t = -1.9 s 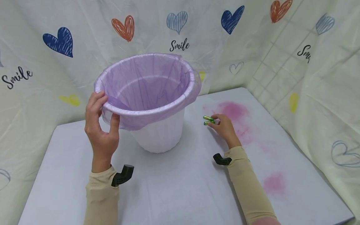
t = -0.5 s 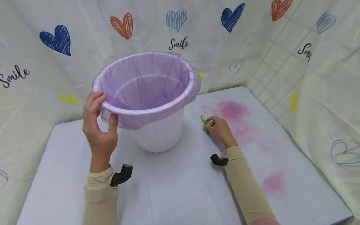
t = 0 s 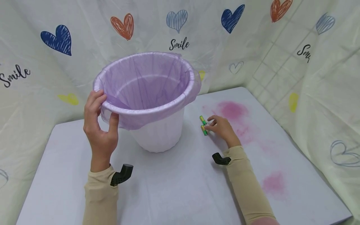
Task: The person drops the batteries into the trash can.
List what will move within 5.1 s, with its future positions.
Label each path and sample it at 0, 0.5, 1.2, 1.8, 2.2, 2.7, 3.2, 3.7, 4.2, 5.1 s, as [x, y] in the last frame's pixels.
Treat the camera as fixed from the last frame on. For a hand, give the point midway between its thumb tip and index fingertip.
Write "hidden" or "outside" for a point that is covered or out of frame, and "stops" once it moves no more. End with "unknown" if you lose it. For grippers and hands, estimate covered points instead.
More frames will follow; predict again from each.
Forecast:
green and yellow battery: [204, 130] [203, 131] [198, 131] [199, 126] [200, 119] [202, 114] [204, 111] [206, 107] [208, 103] [210, 96]
right hand: [211, 125] [210, 132] [203, 133] [203, 128] [205, 121] [206, 115] [209, 111] [212, 108] [213, 105] [216, 98]

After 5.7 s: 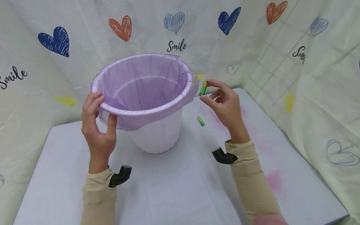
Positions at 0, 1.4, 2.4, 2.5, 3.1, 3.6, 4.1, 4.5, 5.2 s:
green and yellow battery: [204, 88] [195, 81] hidden hidden hidden hidden hidden hidden hidden
right hand: [209, 90] [200, 82] [191, 82] [192, 83] [196, 88] [198, 85] [203, 93] [208, 100] [211, 106]

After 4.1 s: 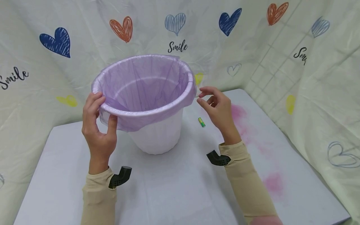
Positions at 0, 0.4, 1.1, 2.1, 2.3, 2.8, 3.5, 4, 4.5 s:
green and yellow battery: [201, 122] [201, 122] [201, 122] [201, 122] [201, 122] [201, 122] [200, 122] [204, 118] [206, 102]
right hand: [204, 94] [209, 101] [211, 107] [212, 116] [213, 118] [210, 120] [208, 125] [210, 120] [213, 106]

